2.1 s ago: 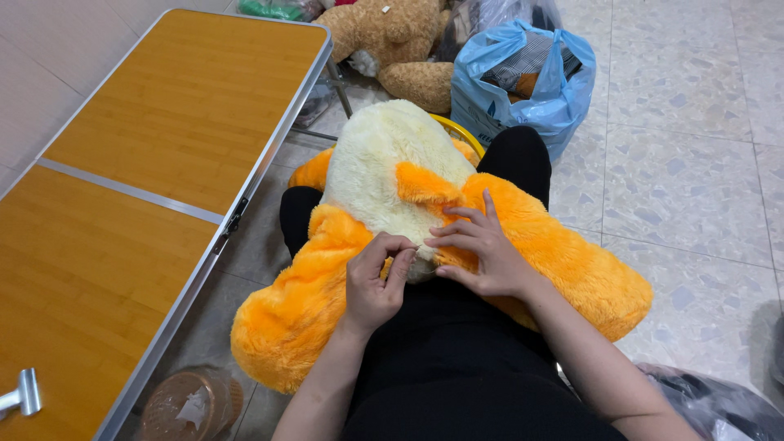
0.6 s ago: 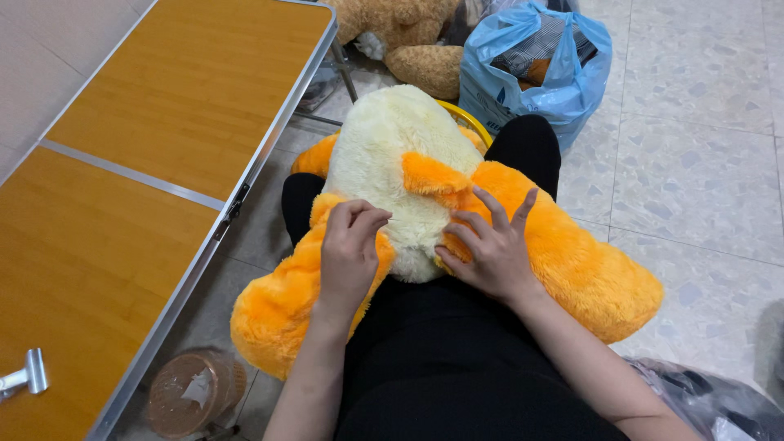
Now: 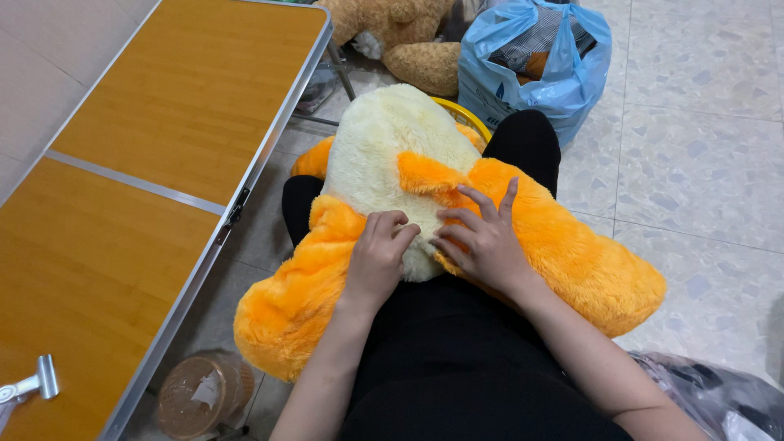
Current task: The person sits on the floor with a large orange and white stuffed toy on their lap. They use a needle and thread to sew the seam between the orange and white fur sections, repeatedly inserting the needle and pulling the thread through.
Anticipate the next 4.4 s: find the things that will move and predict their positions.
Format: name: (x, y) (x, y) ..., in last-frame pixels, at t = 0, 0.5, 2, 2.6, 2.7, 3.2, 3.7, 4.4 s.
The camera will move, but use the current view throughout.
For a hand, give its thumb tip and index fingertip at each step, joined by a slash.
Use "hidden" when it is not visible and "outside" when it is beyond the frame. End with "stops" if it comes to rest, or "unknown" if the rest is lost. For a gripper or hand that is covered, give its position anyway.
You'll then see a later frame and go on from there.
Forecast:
sewing needle with thread: (420, 233) (421, 232) (429, 240) (433, 233) (437, 236) (437, 234) (434, 236) (375, 260)
left hand: (401, 240)/(415, 229) (402, 238)/(414, 228) (413, 246)/(422, 238) (412, 258)/(440, 233) (419, 259)/(441, 238) (425, 249)/(435, 238) (422, 250)/(435, 244) (363, 247)/(360, 245)
right hand: (439, 243)/(442, 234) (438, 242)/(441, 233) (439, 249)/(439, 243) (438, 240)/(440, 233) (439, 240)/(441, 231) (439, 239)/(440, 230) (439, 237)/(443, 227) (447, 261)/(425, 252)

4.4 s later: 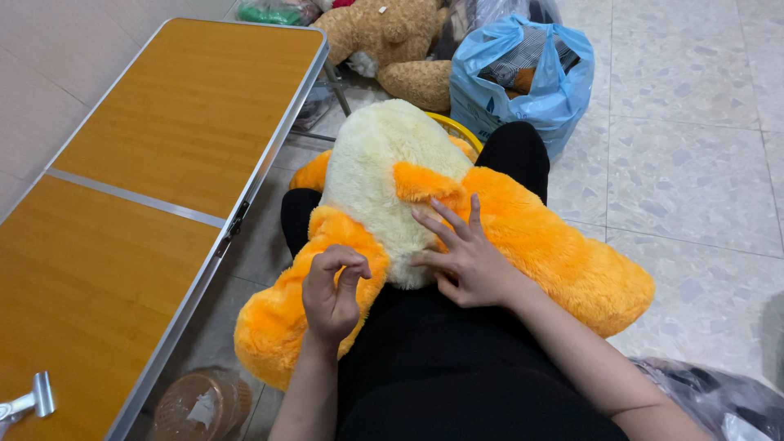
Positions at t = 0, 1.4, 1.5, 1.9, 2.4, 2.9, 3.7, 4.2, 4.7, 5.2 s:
sewing needle with thread: (370, 274) (432, 284) (433, 280) (402, 277) (419, 279) (403, 282) (358, 248) (423, 251) (428, 257) (408, 247)
left hand: (359, 263)/(356, 261) (424, 295)/(423, 288) (424, 291)/(423, 284) (399, 276)/(397, 258) (413, 284)/(415, 283) (400, 285)/(402, 270) (353, 258)/(355, 245) (418, 267)/(420, 250) (421, 268)/(422, 258) (397, 251)/(400, 244)
right hand: (439, 276)/(419, 267) (438, 275)/(439, 252) (435, 262)/(441, 243) (441, 256)/(447, 239) (442, 246)/(447, 240) (445, 246)/(451, 238) (449, 246)/(447, 235) (432, 260)/(429, 249) (436, 261)/(436, 258) (433, 257)/(441, 248)

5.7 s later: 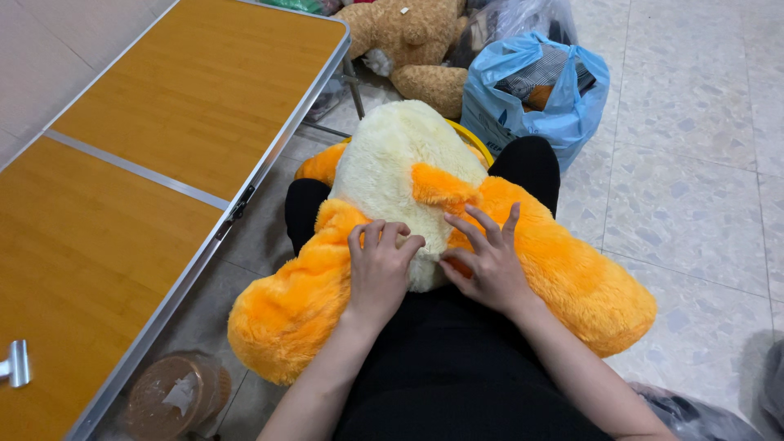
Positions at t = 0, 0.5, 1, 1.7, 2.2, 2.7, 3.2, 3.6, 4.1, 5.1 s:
sewing needle with thread: (426, 246) (430, 246) (434, 252) (434, 251) (438, 252) (439, 249) (442, 252) (449, 281) (372, 238) (459, 285)
left hand: (408, 251)/(420, 243) (414, 242)/(420, 243) (421, 245)/(425, 246) (419, 244)/(429, 245) (423, 254)/(432, 250) (424, 259)/(435, 253) (426, 270)/(442, 260) (440, 286)/(441, 281) (365, 231)/(364, 229) (446, 292)/(453, 284)
right hand: (443, 266)/(448, 260) (444, 270)/(447, 267) (447, 270)/(447, 265) (444, 273)/(450, 269) (449, 266)/(454, 259) (448, 259)/(449, 251) (448, 255)/(451, 250) (449, 259)/(453, 251) (458, 301)/(458, 298) (485, 305)/(479, 305)

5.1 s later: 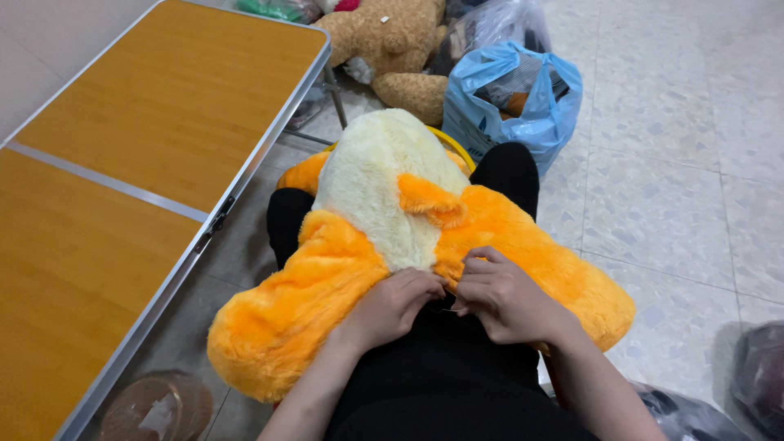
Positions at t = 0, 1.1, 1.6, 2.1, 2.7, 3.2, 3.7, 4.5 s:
sewing needle with thread: (445, 292) (404, 266) (413, 255) (414, 262) (414, 256) (417, 253) (422, 253) (425, 256)
left hand: (432, 298)/(439, 290) (393, 273)/(394, 264) (397, 260)/(408, 251) (395, 264)/(406, 257) (390, 266)/(406, 255) (397, 254)/(410, 250) (407, 253)/(417, 251) (408, 252)/(416, 255)
right hand: (471, 310)/(465, 310) (460, 316)/(456, 308) (428, 274)/(433, 265) (426, 278)/(433, 269) (431, 267)/(438, 258) (431, 263)/(435, 255) (431, 261)/(436, 252) (435, 274)/(438, 266)

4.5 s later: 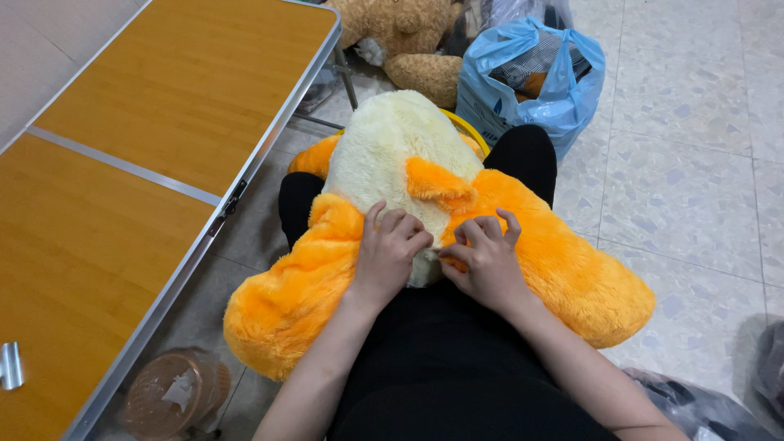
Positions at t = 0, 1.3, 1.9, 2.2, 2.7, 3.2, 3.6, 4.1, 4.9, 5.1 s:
orange and white stuffed toy: (412, 206) (410, 203) (409, 207) (408, 208) (404, 210) (419, 203) (436, 194) stops
sewing needle with thread: (434, 245) (431, 242) (431, 246) (430, 247) (429, 262) (375, 205) (348, 197) (467, 250) (476, 282) (473, 283)
left hand: (417, 241)/(425, 244) (420, 242)/(427, 241) (426, 260)/(432, 254) (418, 262)/(427, 261) (420, 266)/(423, 266) (365, 204)/(371, 199) (338, 196)/(341, 189) (451, 256)/(459, 249) (466, 293)/(470, 283) (465, 296)/(469, 287)
right hand: (445, 263)/(447, 255) (442, 246)/(445, 237) (439, 246)/(441, 239) (438, 248)/(441, 240) (432, 250)/(436, 242) (452, 269)/(441, 265) (478, 294)/(463, 298) (520, 299)/(493, 308) (471, 263)/(465, 253) (481, 260)/(477, 251)

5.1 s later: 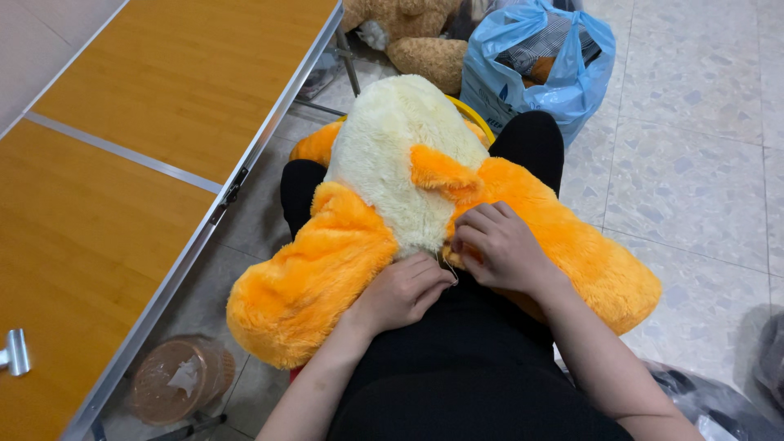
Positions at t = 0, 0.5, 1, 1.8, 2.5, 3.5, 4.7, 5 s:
sewing needle with thread: (453, 278) (452, 268) (450, 268) (297, 213) (367, 245) (287, 218) (357, 200) (364, 212)
left hand: (446, 290)/(450, 281) (447, 278)/(449, 272) (441, 280)/(447, 271) (283, 222)/(285, 212) (352, 248)/(358, 244) (280, 221)/(278, 213) (357, 208)/(352, 193) (375, 213)/(357, 222)
right hand: (463, 255)/(460, 247) (440, 232)/(439, 224) (439, 229)/(436, 221) (430, 247)/(442, 242) (428, 282)/(438, 273) (422, 262)/(434, 253) (442, 244)/(453, 239) (444, 247)/(452, 241)

